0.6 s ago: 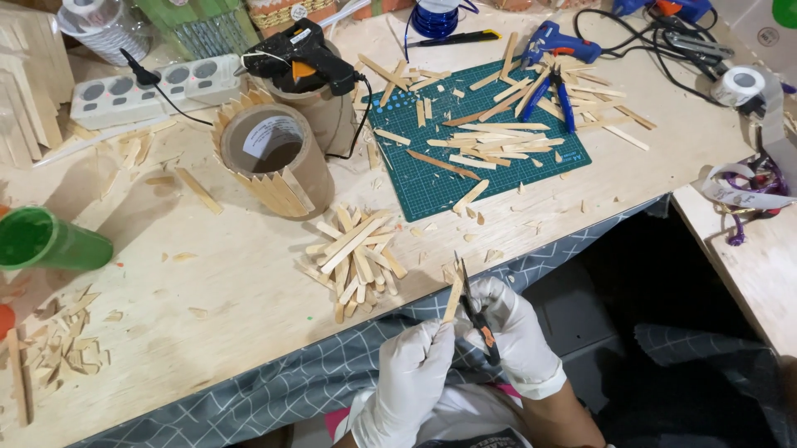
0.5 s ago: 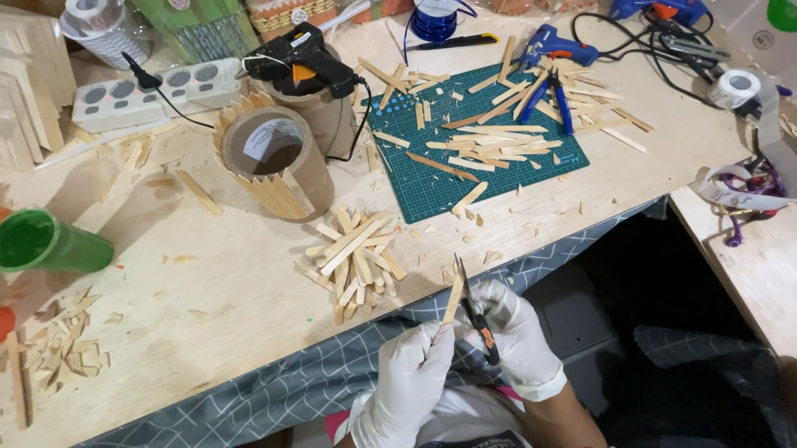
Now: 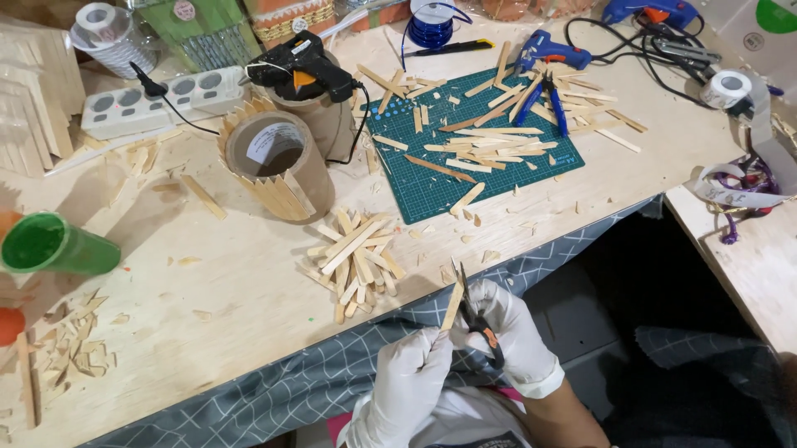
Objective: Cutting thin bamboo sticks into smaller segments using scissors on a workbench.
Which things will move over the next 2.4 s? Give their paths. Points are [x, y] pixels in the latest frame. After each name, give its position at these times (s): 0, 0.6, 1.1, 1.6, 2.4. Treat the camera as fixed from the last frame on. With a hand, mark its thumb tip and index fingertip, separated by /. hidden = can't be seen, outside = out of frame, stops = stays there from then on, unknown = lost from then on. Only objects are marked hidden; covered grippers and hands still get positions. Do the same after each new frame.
black and orange scissors: [478, 321] [474, 323] [480, 324] [477, 321] [516, 244]
flat wooden craft stick: [453, 306] [450, 313] [454, 319] [448, 318] [372, 277]
left hand: [441, 340]/[429, 364] [435, 350]/[415, 377] [441, 356]/[440, 380] [434, 353]/[436, 376] [361, 303]/[354, 277]
right hand: [459, 340]/[468, 310] [458, 343]/[464, 316] [481, 346]/[443, 303] [460, 339]/[473, 322] [498, 263]/[526, 226]

